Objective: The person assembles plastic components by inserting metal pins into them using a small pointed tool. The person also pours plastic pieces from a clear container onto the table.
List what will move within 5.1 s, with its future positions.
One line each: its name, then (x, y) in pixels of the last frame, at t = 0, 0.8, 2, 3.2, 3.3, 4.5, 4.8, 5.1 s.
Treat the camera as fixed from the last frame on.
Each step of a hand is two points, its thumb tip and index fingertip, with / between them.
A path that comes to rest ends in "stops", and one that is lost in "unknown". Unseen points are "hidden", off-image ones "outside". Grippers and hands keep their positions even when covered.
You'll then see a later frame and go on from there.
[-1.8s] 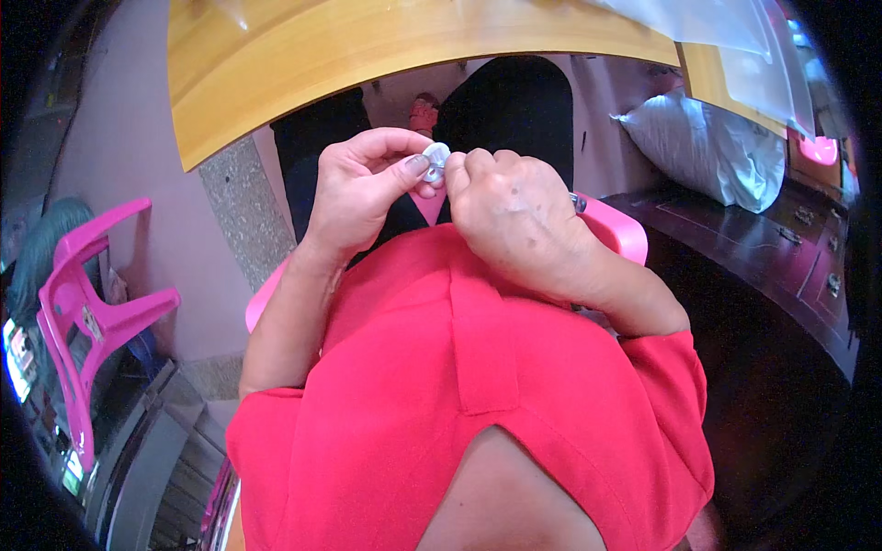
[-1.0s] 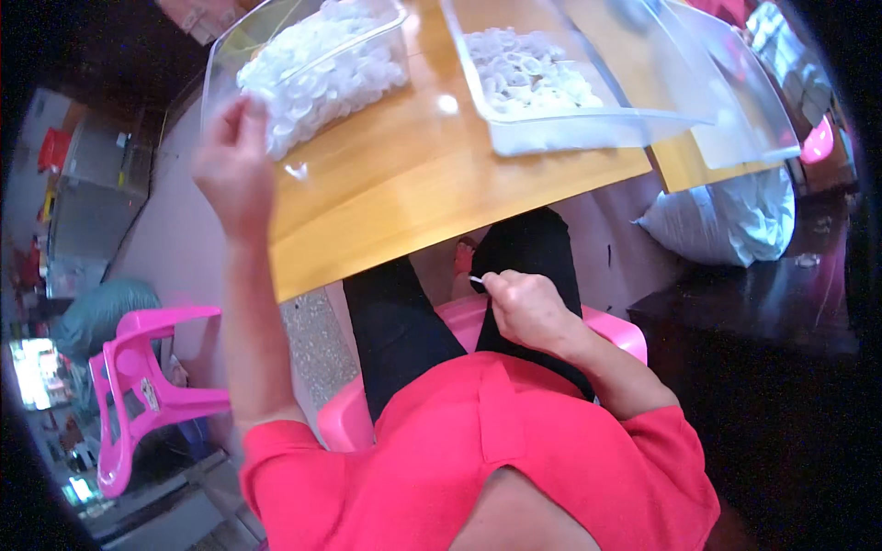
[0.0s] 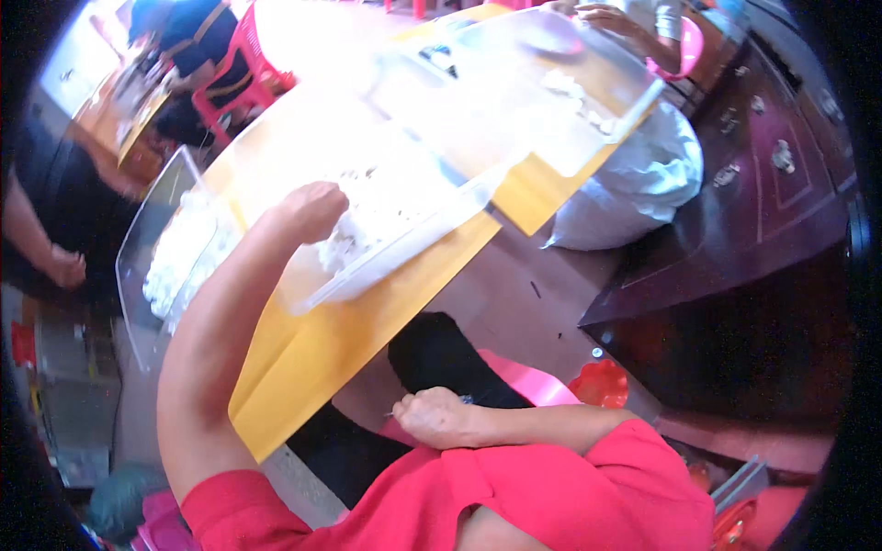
small pointed metal tool: (393, 415) (381, 396) (310, 419) (333, 446) (332, 446) (340, 433) stops
round white plastic piece: hidden (354, 433) (310, 441) (319, 446) (319, 446) (327, 436) (328, 436) (333, 440)
left hand: (323, 220)/(328, 219) (348, 434)/(346, 423) (309, 450)/(302, 428) (309, 453)/(310, 431) (309, 453)/(310, 431) (319, 443)/(319, 423) (321, 444)/(320, 423) (328, 447)/(326, 426)
right hand: (412, 423)/(412, 419) (386, 409)/(376, 404) (315, 428)/(311, 432) (351, 456)/(328, 444) (349, 457)/(326, 444) (358, 445)/(343, 429) (350, 449)/(344, 432) (352, 452)/(355, 439)

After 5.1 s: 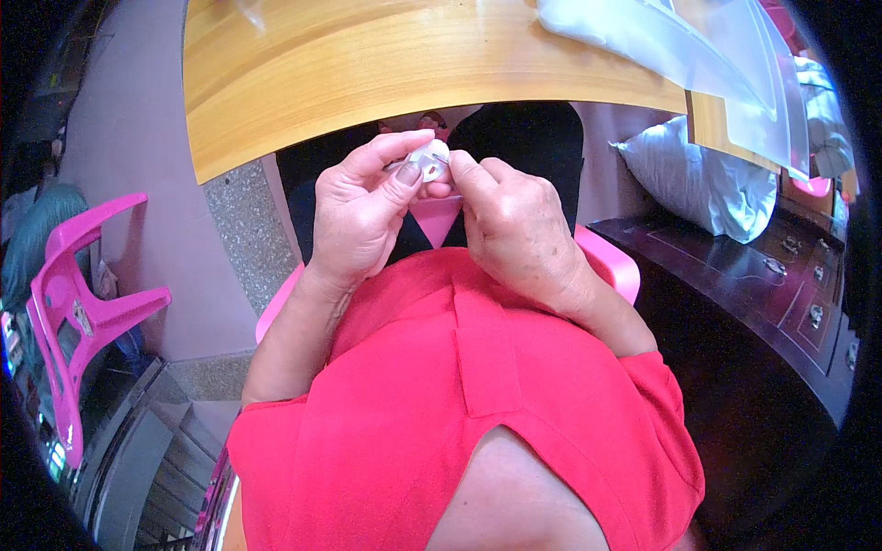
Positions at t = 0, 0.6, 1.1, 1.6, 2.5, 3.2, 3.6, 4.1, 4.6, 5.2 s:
small pointed metal tool: (446, 163) (451, 166) (452, 171) (461, 175) (453, 173) (461, 180) (466, 184) (466, 187) (467, 193) (471, 197)
round white plastic piece: (430, 161) (432, 159) (438, 171) (447, 173) (440, 161) (454, 185) (439, 161) (451, 179) (457, 186) (461, 191)
left hand: (415, 170)/(428, 135) (413, 165)/(430, 134) (422, 174)/(435, 144) (435, 174)/(448, 144) (436, 174)/(443, 136) (454, 195)/(470, 166) (430, 169)/(441, 136) (435, 174)/(456, 155) (445, 182)/(465, 164) (450, 181)/(467, 170)
right hand: (448, 196)/(463, 178) (480, 198)/(476, 187) (480, 203)/(476, 191) (487, 205)/(484, 196) (465, 196)/(461, 194) (489, 217)/(487, 202) (493, 214)/(489, 203) (488, 212)/(499, 202) (486, 220)/(497, 209) (506, 219)/(499, 205)

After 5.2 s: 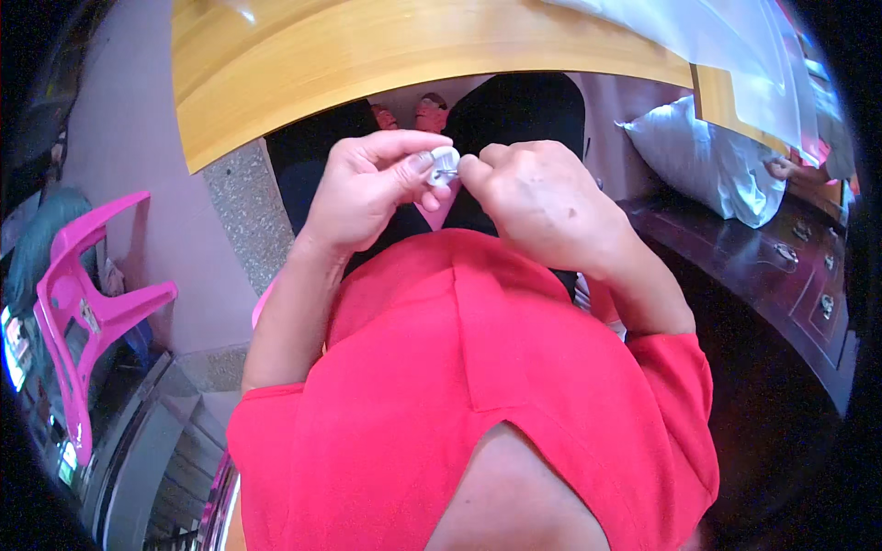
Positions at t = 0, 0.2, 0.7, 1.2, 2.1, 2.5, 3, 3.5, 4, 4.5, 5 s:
small pointed metal tool: (455, 172) (462, 159) (455, 171) (458, 160) (462, 154) (466, 153) (479, 141) (463, 141) (443, 132) (418, 119) (425, 171)
round white plastic piece: (442, 165) (425, 156) (427, 160) (436, 148) hidden hidden hidden hidden hidden hidden hidden
round white plastic piece: hidden hidden hidden hidden hidden hidden outside (435, 171) (412, 160) (413, 168) (397, 156)
left hand: (429, 155)/(449, 144) (401, 142)/(433, 128) (395, 145)/(429, 131) (413, 144)/(430, 121) outside outside outside (431, 176)/(437, 139) (419, 188)/(407, 133) (397, 178)/(398, 115) (394, 181)/(395, 126)
right hand: (493, 195)/(486, 179) (502, 184)/(483, 159) (495, 195)/(478, 169) (494, 188)/(486, 173) (474, 188)/(490, 177) (490, 178)/(489, 168) (504, 165)/(497, 156) (467, 167)/(446, 147) (439, 155)/(421, 137) (450, 160)/(424, 129) (464, 200)/(432, 161)

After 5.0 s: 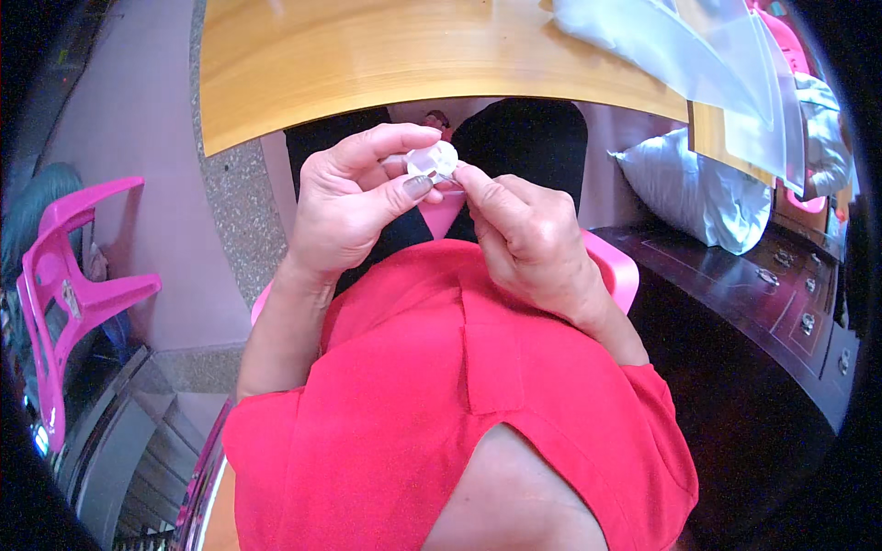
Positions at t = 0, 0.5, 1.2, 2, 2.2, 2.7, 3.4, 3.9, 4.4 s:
small pointed metal tool: (452, 179) (450, 173) (460, 163) (460, 165) (458, 166) (468, 180) (466, 177) (462, 166) (455, 169)
round white plastic piece: (433, 161) (431, 160) (436, 158) (444, 161) (445, 165) (456, 182) (453, 176) (441, 159) (442, 161)
left hand: (427, 184)/(433, 133) (426, 183)/(432, 134) (415, 159)/(430, 131) (429, 167)/(441, 134) (431, 174)/(443, 140) (443, 187)/(461, 161) (439, 177)/(454, 150) (427, 161)/(439, 138) (433, 170)/(438, 142)
right hand: (484, 210)/(461, 170) (472, 208)/(455, 172) (498, 199)/(472, 155) (479, 204)/(474, 161) (485, 208)/(477, 176) (509, 220)/(494, 198) (491, 212)/(498, 196) (481, 203)/(480, 195) (472, 199)/(470, 197)

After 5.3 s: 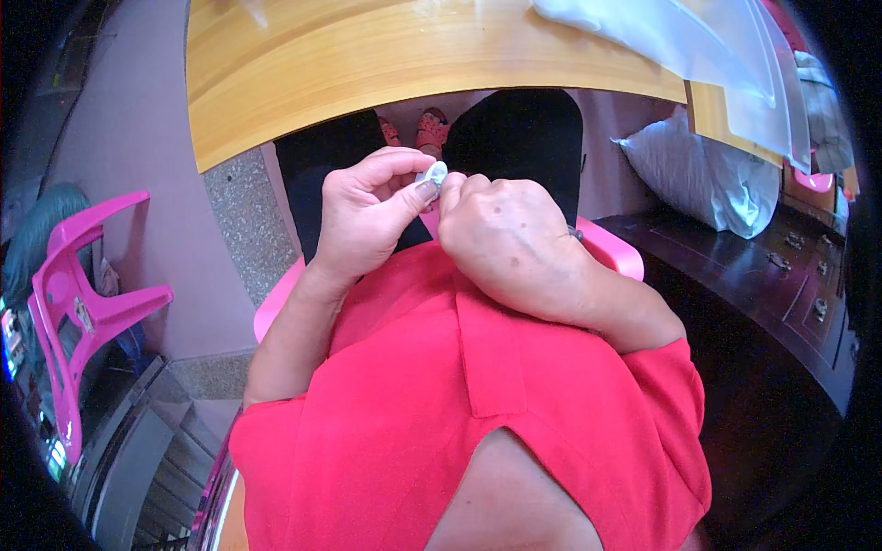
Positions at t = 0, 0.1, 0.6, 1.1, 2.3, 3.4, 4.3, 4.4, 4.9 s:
small pointed metal tool: (452, 190) (453, 191) (445, 184) (441, 190) (489, 170) (555, 114) (494, 169) (490, 173) (482, 175)
round white plastic piece: (433, 178) (438, 180) (416, 171) (427, 182) hidden hidden hidden hidden hidden
left hand: (433, 184)/(436, 165) (437, 188)/(440, 169) (399, 171)/(414, 143) (412, 172)/(428, 155) unknown
right hand: (468, 216)/(469, 197) (466, 220)/(471, 203) (493, 217)/(471, 177) (471, 217)/(479, 204) (505, 197)/(508, 191) (565, 145)/(571, 130) (506, 194)/(515, 194) (503, 199)/(511, 197) (496, 206)/(501, 196)

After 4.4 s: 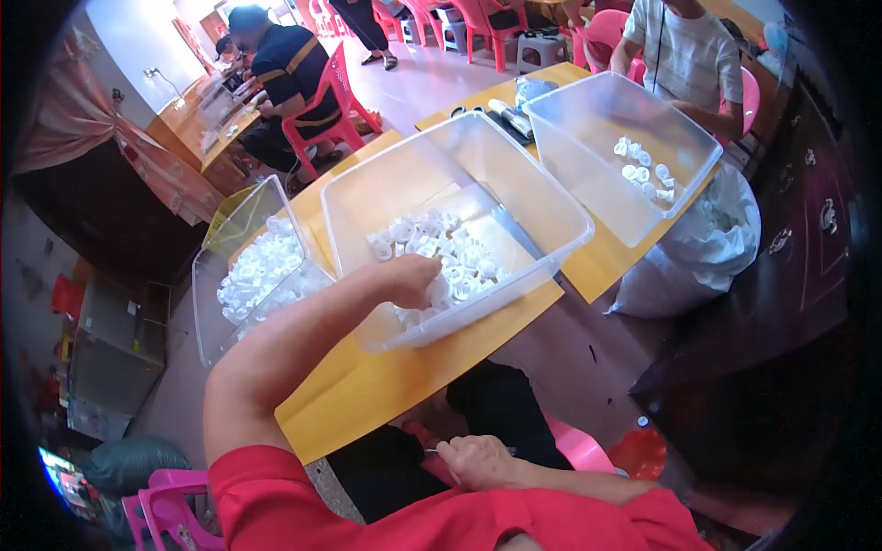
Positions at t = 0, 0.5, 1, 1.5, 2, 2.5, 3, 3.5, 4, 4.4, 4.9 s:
small pointed metal tool: (433, 450) (431, 452) (427, 463) (431, 461) (419, 452) (398, 529) (391, 540) (397, 549) (395, 545) (393, 544) (398, 539)
round white plastic piece: hidden hidden hidden hidden (375, 481) (395, 541) outside (377, 550) (380, 550) (383, 548) (388, 539)
left hand: (424, 305)/(430, 277) (421, 298)/(429, 288) (414, 280)/(426, 274) (397, 271)/(409, 258) (360, 477)/(360, 478) (384, 543)/(380, 542) outside/(389, 541) outside/(366, 541) outside/(372, 539) outside/(374, 538) (382, 547)/(380, 527)
right hand: (448, 461)/(454, 457) (449, 465)/(451, 458) (447, 476)/(446, 468) (451, 471)/(449, 465) (429, 464)/(423, 467) (397, 536)/(393, 532) (407, 549)/(397, 541) outside/(392, 546) (414, 550)/(394, 544) (407, 550)/(394, 544) (424, 550)/(402, 536)

